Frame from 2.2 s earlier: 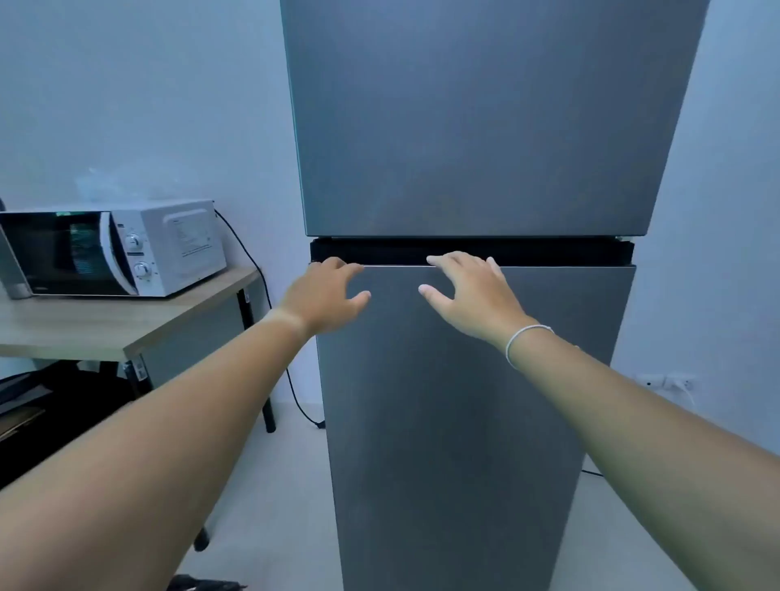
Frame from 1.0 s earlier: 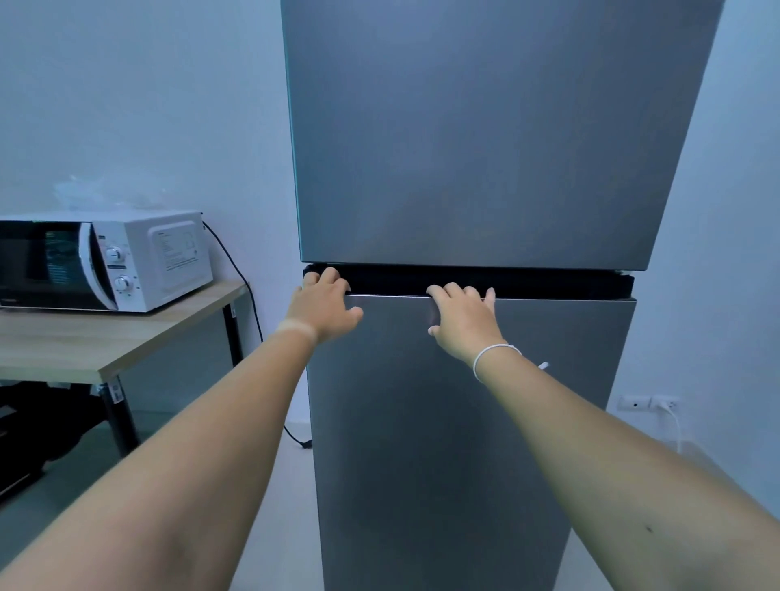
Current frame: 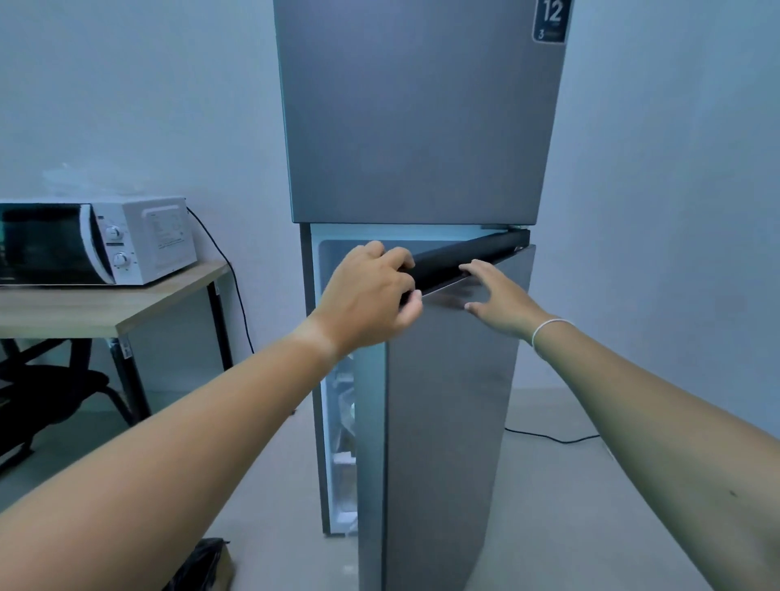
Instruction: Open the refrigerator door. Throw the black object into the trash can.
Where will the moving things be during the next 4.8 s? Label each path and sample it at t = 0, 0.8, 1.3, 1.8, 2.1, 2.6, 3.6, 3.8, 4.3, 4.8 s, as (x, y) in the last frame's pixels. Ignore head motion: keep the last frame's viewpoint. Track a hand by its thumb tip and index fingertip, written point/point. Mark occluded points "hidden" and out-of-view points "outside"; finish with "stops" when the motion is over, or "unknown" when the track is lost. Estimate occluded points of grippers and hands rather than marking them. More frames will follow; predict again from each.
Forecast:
gray lower refrigerator door: (439, 426) (560, 471) (592, 450) (600, 440) (591, 434) (591, 435) (499, 478) stops
left hand: (411, 287)/(396, 306) (745, 312)/(723, 319) outside outside (760, 365)/(759, 329) (722, 365)/(715, 348) (421, 365)/(417, 346) (390, 369)/(387, 352) (372, 385)/(370, 376) (349, 411)/(347, 407)
right hand: (465, 304)/(459, 265) (680, 310)/(691, 323) outside outside outside outside (521, 351)/(529, 318) (464, 368)/(473, 341) (406, 394)/(415, 378) (393, 411)/(399, 406)

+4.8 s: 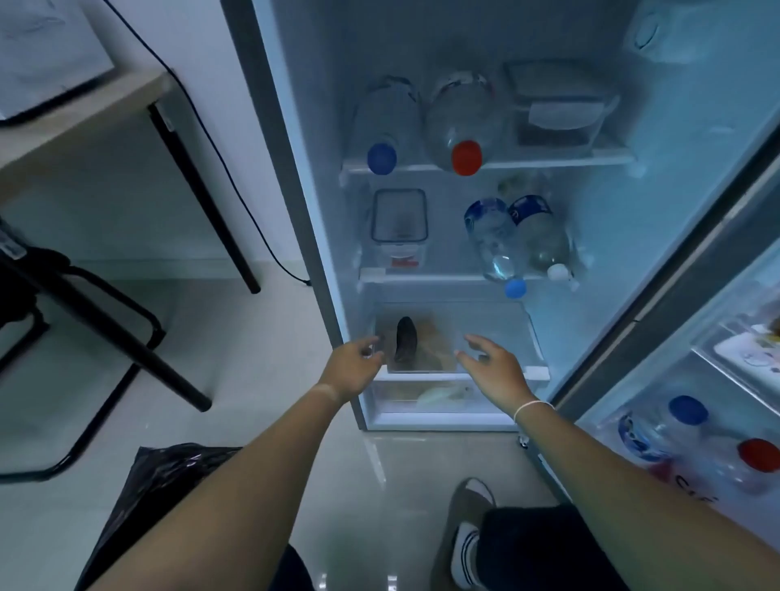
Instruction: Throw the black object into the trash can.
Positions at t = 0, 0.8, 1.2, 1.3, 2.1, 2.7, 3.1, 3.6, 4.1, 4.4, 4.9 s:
black oblong object: (406, 341) (406, 341) (406, 338) (407, 339) (411, 344) (398, 363) (303, 389) (174, 467) (160, 506) (152, 539) hidden
left hand: (381, 353)/(379, 338) (391, 354)/(392, 348) (391, 352)/(394, 342) (392, 349)/(397, 343) (393, 359)/(396, 350) (373, 374)/(377, 363) (269, 401)/(278, 389) (137, 488)/(148, 477) (125, 532)/(129, 524) (110, 551)/(105, 552) (125, 505)/(100, 513)
right hand: (455, 351)/(463, 335) (430, 329)/(428, 326) (417, 322)/(417, 317) (412, 320)/(415, 316) (412, 326)/(414, 319) (409, 345)/(408, 339) (322, 372)/(323, 367) (189, 446)/(187, 440) (171, 481)/(179, 474) (170, 480)/(178, 472) (192, 450)/(197, 443)

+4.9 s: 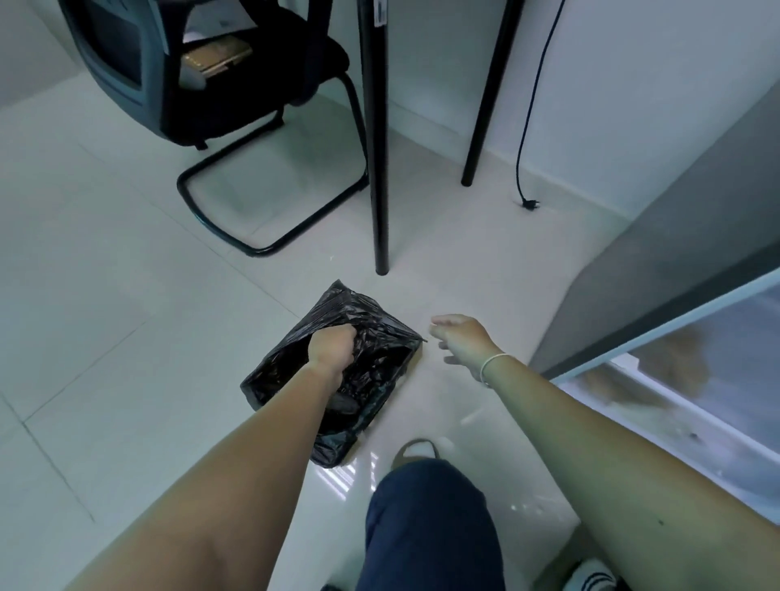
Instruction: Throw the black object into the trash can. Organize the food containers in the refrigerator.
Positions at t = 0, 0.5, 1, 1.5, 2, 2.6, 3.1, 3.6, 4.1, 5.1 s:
left hand: (353, 338)/(342, 335) (563, 312)/(562, 312) outside outside outside outside outside unknown
right hand: (431, 327)/(428, 321) (675, 362)/(663, 347) outside outside outside outside outside unknown

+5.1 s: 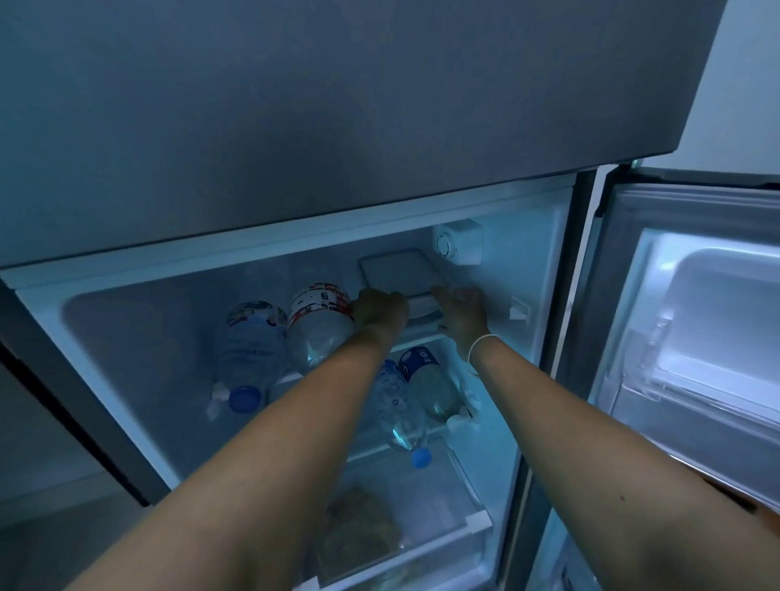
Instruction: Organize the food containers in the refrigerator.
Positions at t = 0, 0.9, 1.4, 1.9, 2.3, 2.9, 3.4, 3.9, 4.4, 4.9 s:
clear food container with gray-rimmed lid: (406, 286) (418, 314) (425, 384) (401, 476) (349, 479) (306, 431) (304, 410) (291, 398) (293, 393) (287, 399)
left hand: (386, 300)/(389, 314) (397, 333)/(399, 337) (401, 410)/(387, 404) (367, 515)/(347, 485) (320, 505)/(307, 492) (279, 461)/(265, 454) (279, 417)/(265, 411) (269, 421)/(276, 418) (270, 424)/(276, 419) (253, 421)/(263, 421)
right hand: (425, 283)/(441, 292) (446, 321)/(450, 321) (467, 408)/(476, 388) (442, 511)/(458, 491) (382, 497)/(394, 479) (341, 440)/(355, 424) (330, 404)/(341, 396) (316, 393)/(327, 382) (315, 383)/(328, 373) (331, 383)/(329, 388)

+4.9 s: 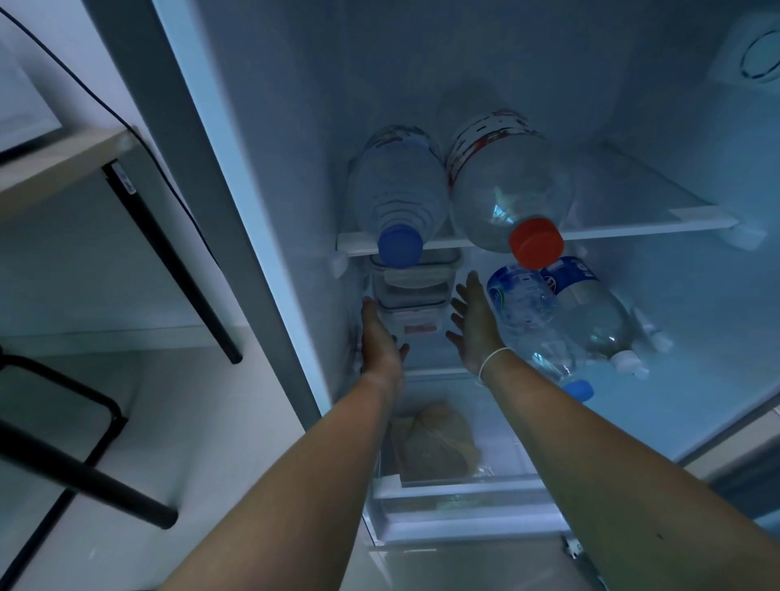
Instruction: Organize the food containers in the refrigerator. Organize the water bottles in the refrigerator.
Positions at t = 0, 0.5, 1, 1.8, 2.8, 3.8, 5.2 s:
left hand: (369, 297)/(375, 302) (372, 300)/(377, 303) (377, 317)/(383, 321) (381, 315)/(388, 314) (382, 302)/(389, 303) (425, 326)/(432, 320) (495, 404)/(483, 360)
right hand: (467, 273)/(454, 283) (469, 284)/(447, 293) (475, 308)/(460, 314) (455, 270)/(442, 281) (459, 261)/(439, 282) (581, 313)/(554, 316) (557, 374)/(551, 379)

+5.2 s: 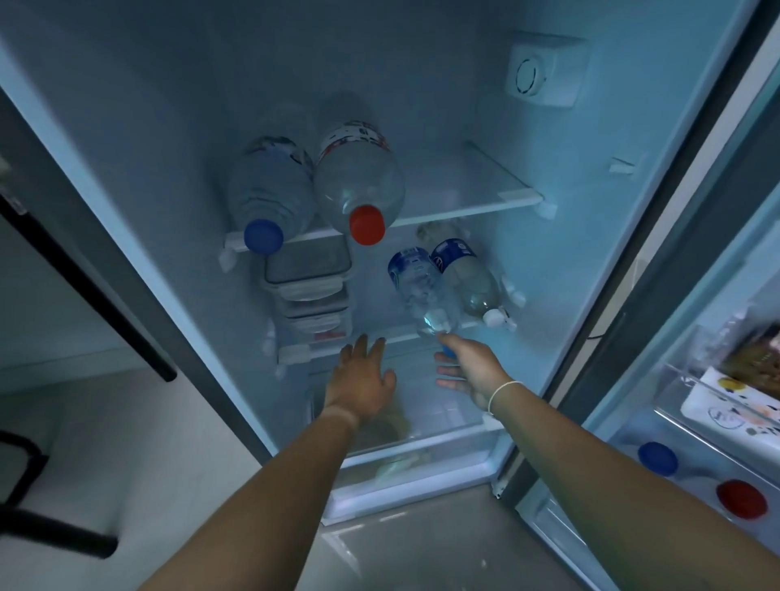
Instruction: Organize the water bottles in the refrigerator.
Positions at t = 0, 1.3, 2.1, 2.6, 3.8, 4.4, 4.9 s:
clear water bottle with light blue cap and blue label: (424, 294) (442, 328) (538, 355) (606, 304) (432, 165) (426, 155) (446, 164)
left hand: (389, 367)/(380, 332) (373, 367)/(363, 334) (385, 357)/(365, 322) (391, 354)/(366, 312) (129, 271)/(120, 183) (104, 123)/outside (93, 123)/outside
right hand: (436, 334)/(437, 341) (456, 414)/(464, 413) (577, 536)/(570, 502) (636, 521)/(721, 582) (428, 209)/(445, 238) (421, 192)/(442, 216) (481, 282)/(474, 282)

